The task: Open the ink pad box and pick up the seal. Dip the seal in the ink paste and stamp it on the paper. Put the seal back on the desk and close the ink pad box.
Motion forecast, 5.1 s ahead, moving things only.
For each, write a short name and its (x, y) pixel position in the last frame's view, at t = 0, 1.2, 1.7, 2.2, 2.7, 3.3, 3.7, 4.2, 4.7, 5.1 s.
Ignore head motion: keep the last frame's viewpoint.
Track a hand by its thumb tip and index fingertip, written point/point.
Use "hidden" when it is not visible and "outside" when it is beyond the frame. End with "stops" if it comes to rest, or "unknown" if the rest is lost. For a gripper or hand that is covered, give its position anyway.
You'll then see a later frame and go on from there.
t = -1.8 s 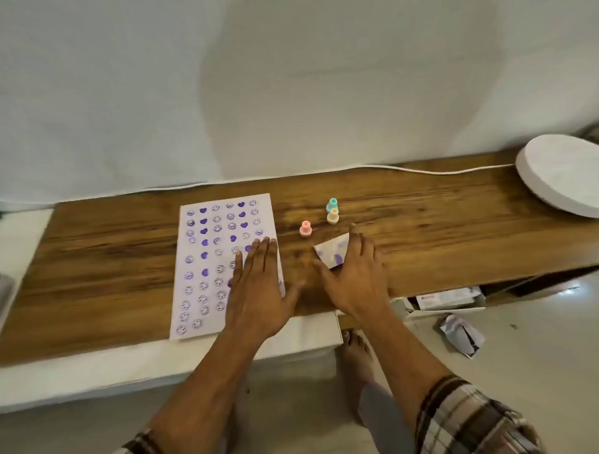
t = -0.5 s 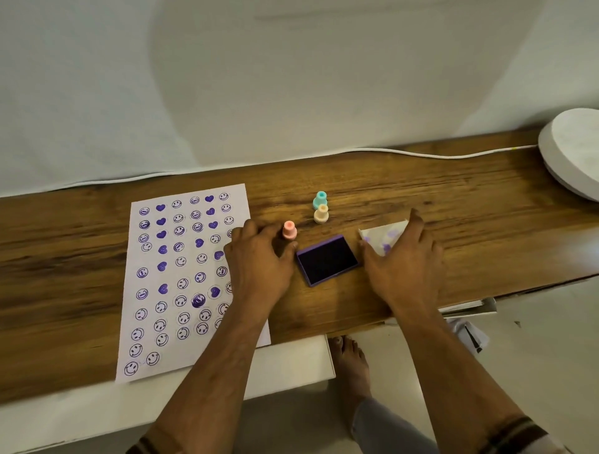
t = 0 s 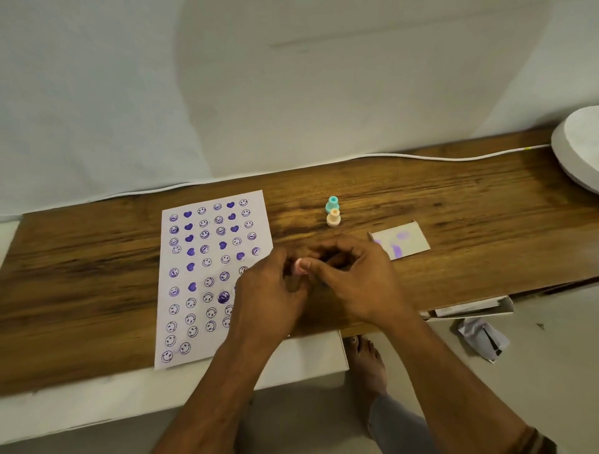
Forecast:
small pink stamp: (300, 267) (341, 242) (341, 253) (261, 273) (244, 307) (241, 312) (239, 294) (266, 252) stops
small pink stamp cap: hidden (243, 251) (216, 248) (171, 263) (189, 255) (190, 254) (174, 249) (239, 258) (254, 254) (254, 254)
left hand: (311, 268)/(295, 258) (245, 256)/(240, 241) (219, 254)/(213, 240) (174, 269)/(169, 259) (194, 262)/(189, 253) (193, 261)/(189, 251) (180, 256)/(174, 246) (239, 270)/(233, 254) (251, 266)/(248, 250) (250, 264)/(249, 250)
right hand: (301, 265)/(305, 250) (336, 240)/(341, 231) (346, 256)/(344, 242) (254, 279)/(257, 267) (240, 314)/(238, 294) (239, 316)/(238, 306) (240, 289)/(243, 275) (263, 257)/(269, 240) stops

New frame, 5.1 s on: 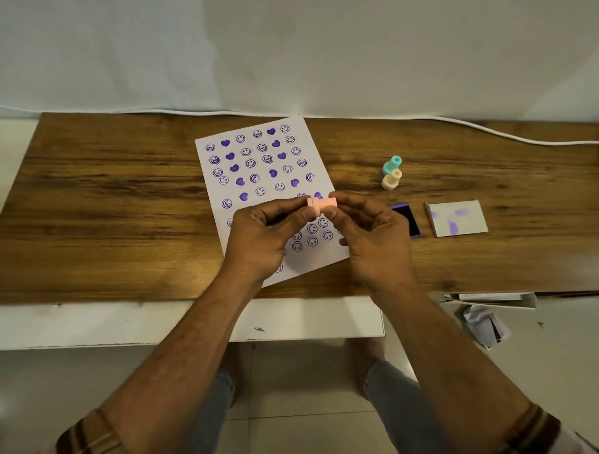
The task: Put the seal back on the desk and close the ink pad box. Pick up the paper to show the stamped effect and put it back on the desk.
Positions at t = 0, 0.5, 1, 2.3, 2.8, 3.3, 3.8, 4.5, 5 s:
white paper with purple smiley and heart prints: (272, 197) (272, 197) (272, 197) (272, 197) (272, 197) (272, 197) (276, 202) (259, 204) (278, 317)
small pink stamp: (325, 204) (324, 201) (371, 183) (367, 186) stops
white ink pad lid with purple smudges: (457, 218) (457, 218) (457, 218) (389, 215) (386, 220) (386, 219) (393, 224) stops
left hand: (308, 212)/(303, 197) (312, 214)/(308, 188) (327, 232)/(313, 194) (360, 241)/(354, 201) (362, 232)/(360, 203) (362, 240)/(359, 200) (269, 202)/(242, 178) (200, 189)/(206, 189) (186, 292)/(192, 288)
right hand: (327, 209)/(335, 193) (330, 201)/(332, 196) (373, 186)/(381, 171) (366, 221)/(427, 181) (362, 224)/(422, 191) (361, 224)/(419, 189) (303, 215)/(330, 169) (305, 218)/(317, 180) (356, 296)/(356, 283)

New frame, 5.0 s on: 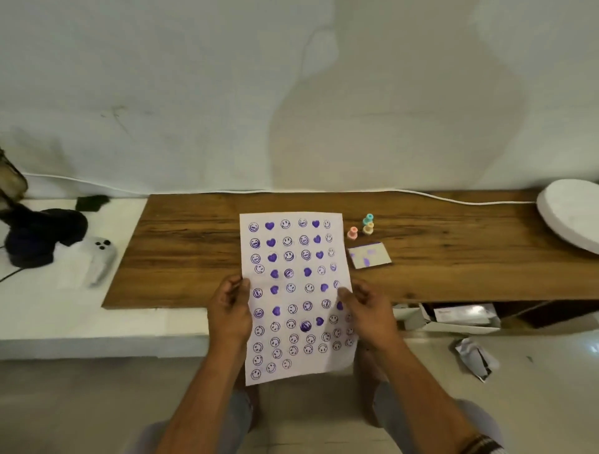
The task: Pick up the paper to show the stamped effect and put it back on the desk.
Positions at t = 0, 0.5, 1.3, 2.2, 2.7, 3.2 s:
white paper with purple smiley and heart prints: (298, 294) (335, 266) (441, 15) (374, 81) (325, 195) (304, 229)
left hand: (248, 283)/(252, 279) (237, 300)/(239, 295) unknown
right hand: (342, 291)/(343, 284) (429, 278)/(420, 269) unknown

